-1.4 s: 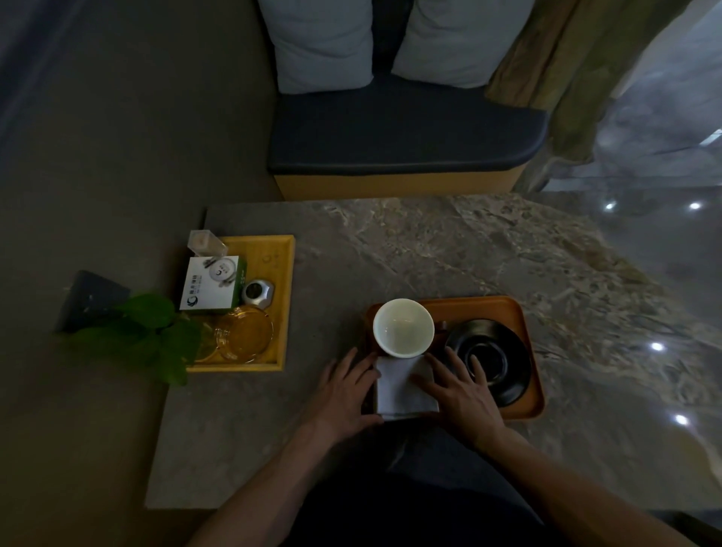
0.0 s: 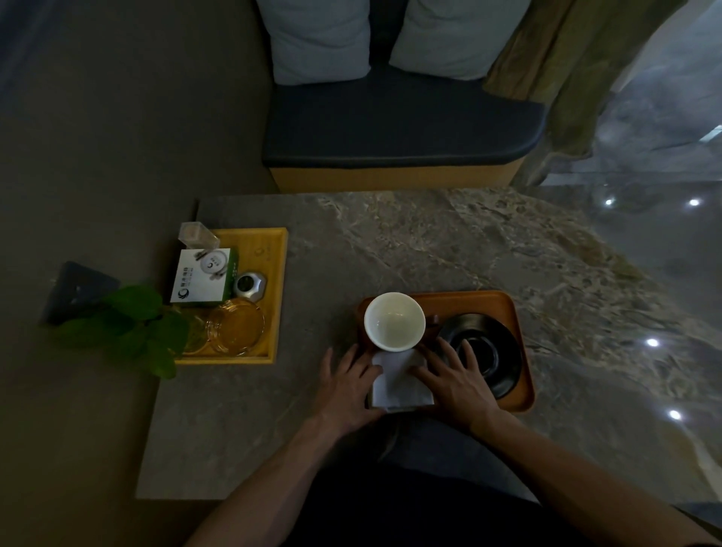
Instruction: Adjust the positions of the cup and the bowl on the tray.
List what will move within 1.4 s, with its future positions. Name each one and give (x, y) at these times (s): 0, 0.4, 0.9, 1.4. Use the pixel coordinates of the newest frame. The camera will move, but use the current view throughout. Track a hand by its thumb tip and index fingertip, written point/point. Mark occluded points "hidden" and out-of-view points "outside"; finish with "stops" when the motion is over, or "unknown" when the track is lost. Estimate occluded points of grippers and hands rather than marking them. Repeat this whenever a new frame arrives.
left hand: (389, 407)/(381, 362) (386, 408)/(382, 368) (380, 409)/(379, 378) (378, 411)/(377, 376)

